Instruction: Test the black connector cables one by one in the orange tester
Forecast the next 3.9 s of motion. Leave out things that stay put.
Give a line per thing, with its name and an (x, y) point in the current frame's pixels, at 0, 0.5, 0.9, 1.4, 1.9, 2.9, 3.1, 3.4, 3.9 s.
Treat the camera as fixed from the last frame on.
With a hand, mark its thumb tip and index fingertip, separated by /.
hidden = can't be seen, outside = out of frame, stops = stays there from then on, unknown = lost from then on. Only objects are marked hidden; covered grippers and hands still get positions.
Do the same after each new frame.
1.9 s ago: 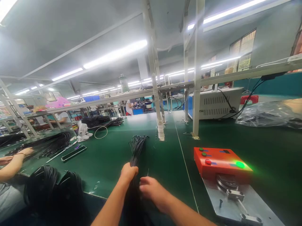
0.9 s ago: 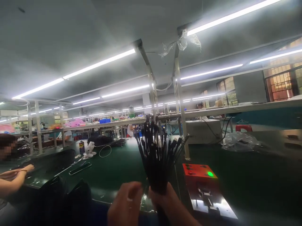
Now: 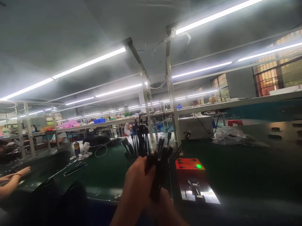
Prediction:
bundle of black connector cables: (155, 168) (154, 167) (158, 168) (159, 172) (157, 176) (149, 162) (151, 162) (161, 182) (158, 182)
left hand: (154, 165)/(154, 168) (149, 147)/(148, 156) (136, 138)/(136, 139) (151, 164)/(151, 160) (149, 148)/(147, 151) (159, 170)/(161, 169) (160, 165)/(160, 167) (163, 149)/(164, 154) (155, 150)/(153, 159)
right hand: (140, 198)/(143, 196) (146, 201)/(148, 198) (150, 194)/(156, 199) (150, 201)/(153, 202) (146, 206)/(152, 211) unknown

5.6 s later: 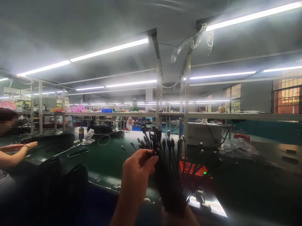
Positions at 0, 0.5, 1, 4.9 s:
bundle of black connector cables: (169, 181) (170, 183) (170, 182) (186, 180)
left hand: (159, 156)/(158, 156) (161, 169)/(164, 174) (135, 145)/(137, 147) (167, 188)/(179, 163)

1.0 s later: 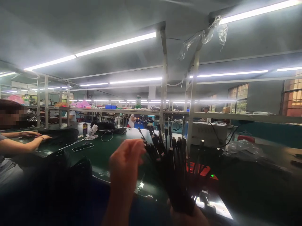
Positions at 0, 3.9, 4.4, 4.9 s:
bundle of black connector cables: (176, 181) (191, 179) (195, 183) (208, 209)
left hand: (142, 142)/(144, 144) (172, 186)/(184, 162) (194, 201)/(195, 200) outside
right hand: (171, 213)/(169, 203) (162, 178)/(162, 175) (194, 206)/(186, 186) (215, 216)/(201, 206)

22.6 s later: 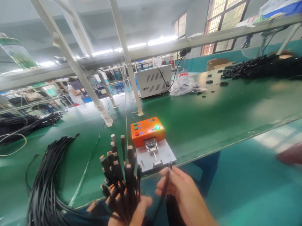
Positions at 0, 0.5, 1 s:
single black connector cable: (165, 188) (161, 188) (162, 178)
right hand: (165, 169)/(159, 177) (160, 173)/(155, 178) (161, 171)/(157, 170)

